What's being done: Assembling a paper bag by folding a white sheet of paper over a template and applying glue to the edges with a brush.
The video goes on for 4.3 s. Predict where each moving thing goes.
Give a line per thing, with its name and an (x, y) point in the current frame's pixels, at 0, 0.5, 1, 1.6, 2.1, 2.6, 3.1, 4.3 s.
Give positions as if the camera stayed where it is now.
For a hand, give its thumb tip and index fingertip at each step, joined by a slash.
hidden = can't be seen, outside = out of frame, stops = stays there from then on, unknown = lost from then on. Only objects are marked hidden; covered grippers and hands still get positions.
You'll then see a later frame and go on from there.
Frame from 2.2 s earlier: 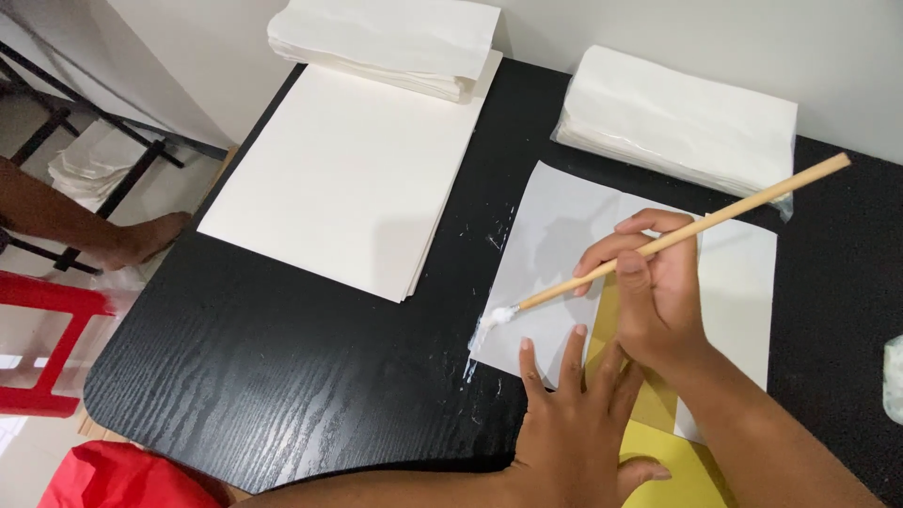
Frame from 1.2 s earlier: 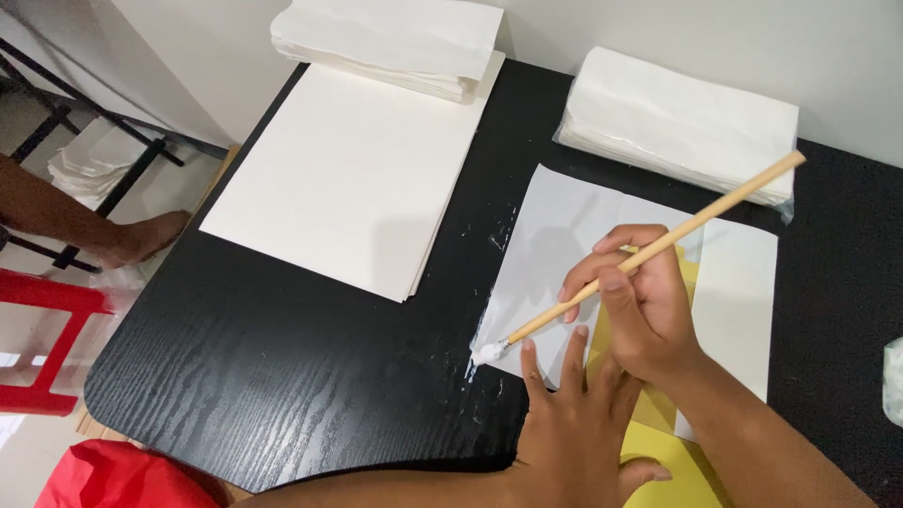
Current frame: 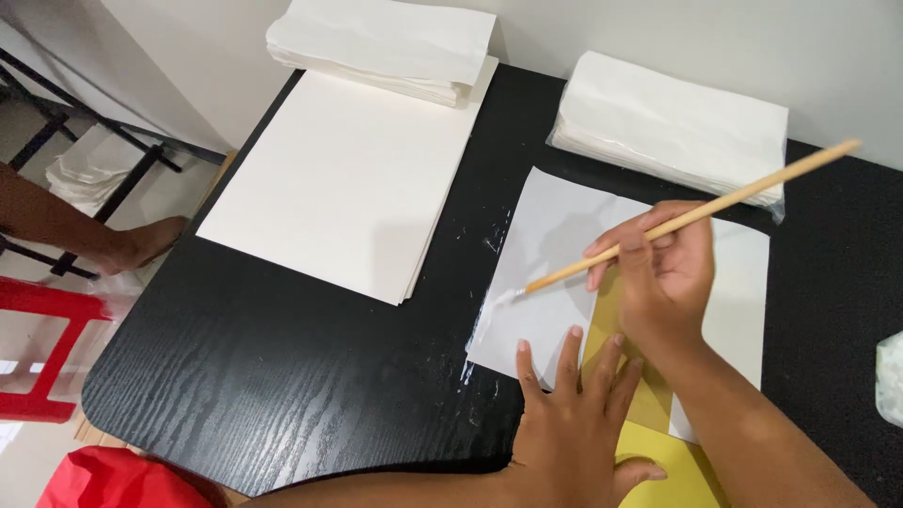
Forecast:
long wooden glue brush: (676, 223) (666, 236) (683, 233) (698, 223) (720, 224) (894, 231) hidden outside
left hand: (665, 468)/(636, 359) (665, 470)/(638, 361) (664, 468)/(635, 360) (666, 469)/(636, 360) (666, 470)/(637, 360) (669, 473)/(647, 367) (657, 475)/(647, 372) (665, 477)/(654, 375)
right hand: (626, 224)/(640, 231) (621, 238)/(631, 233) (638, 229)/(647, 217) (638, 221)/(659, 210) (657, 212)/(678, 207) outside unknown

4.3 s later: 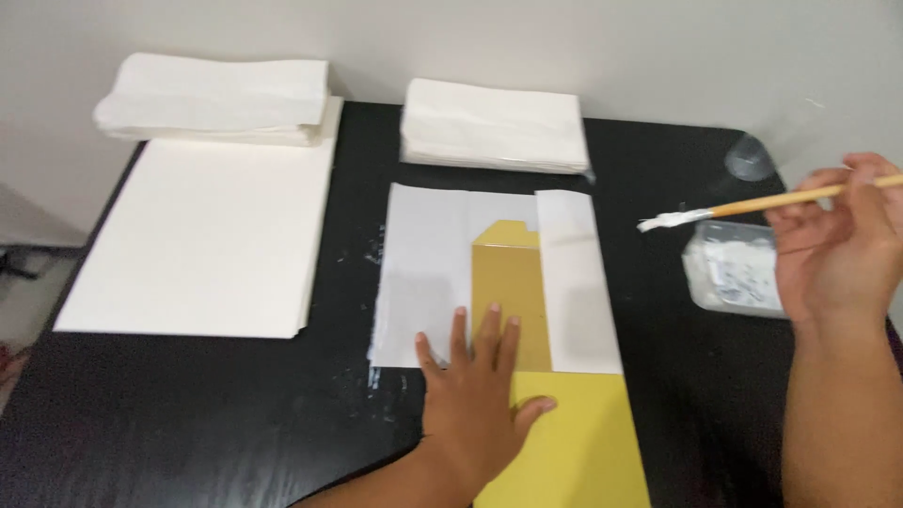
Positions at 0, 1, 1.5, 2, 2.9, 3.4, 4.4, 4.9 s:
long wooden glue brush: (818, 193) (449, 134) (469, 130) (479, 127) (529, 98) outside outside outside
right hand: (860, 167)/(852, 166) (412, 169)/(418, 159) (425, 157)/(434, 148) (437, 145)/(447, 140) (504, 89)/(525, 82) outside outside (902, 218)/outside

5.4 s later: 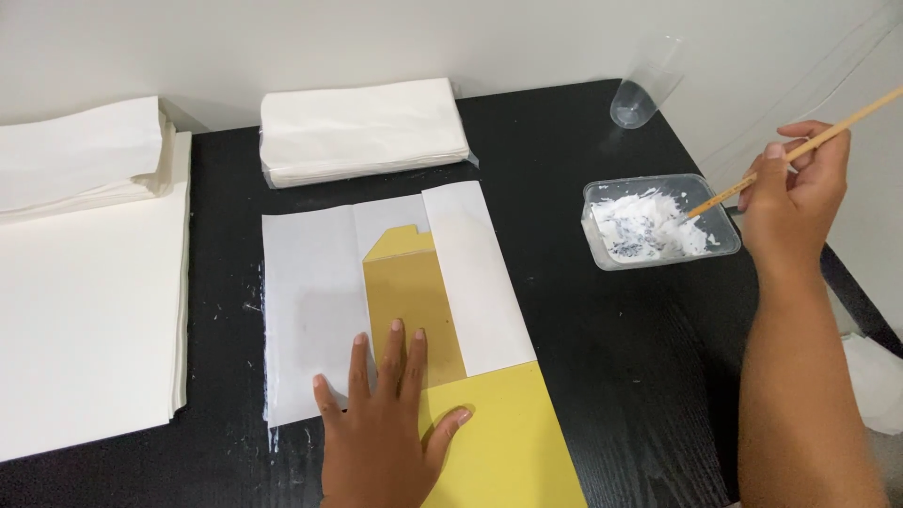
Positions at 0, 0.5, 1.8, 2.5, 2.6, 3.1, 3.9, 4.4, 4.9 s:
long wooden glue brush: (790, 157) (793, 164) (305, 147) (305, 150) (313, 143) (315, 148) (321, 149) (336, 155) (340, 150)
right hand: (778, 149)/(785, 137) (801, 144)/(810, 144) (273, 174)/(269, 159) (271, 179)/(272, 162) (272, 172)/(277, 155) (274, 173)/(284, 155) (285, 170)/(291, 156) (299, 176)/(305, 159) (306, 172)/(309, 155)

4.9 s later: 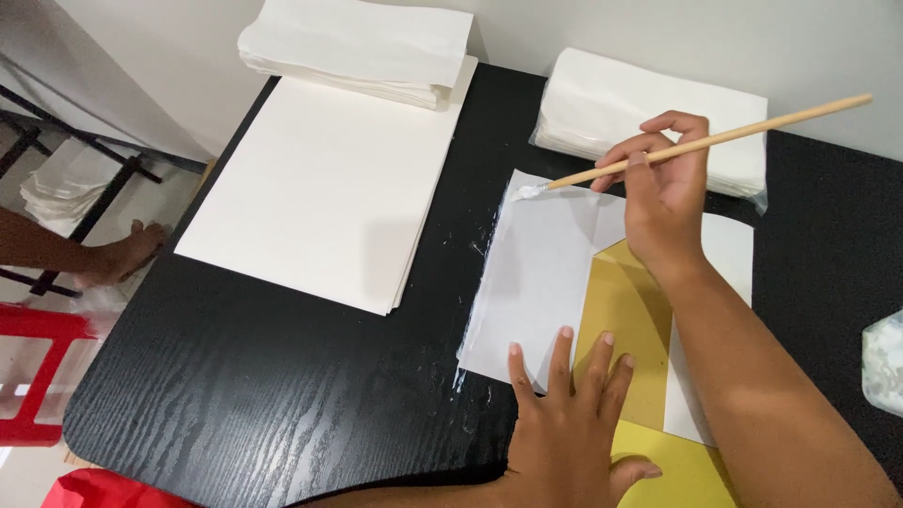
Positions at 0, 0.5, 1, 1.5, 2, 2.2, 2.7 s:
long wooden glue brush: (691, 145) (697, 139) (707, 131) (694, 138) (684, 138) (682, 140) outside
right hand: (632, 152)/(650, 137) (641, 140)/(655, 131) (650, 135)/(656, 128) (634, 141)/(640, 136) (629, 144)/(638, 135) (622, 142)/(629, 139) outside

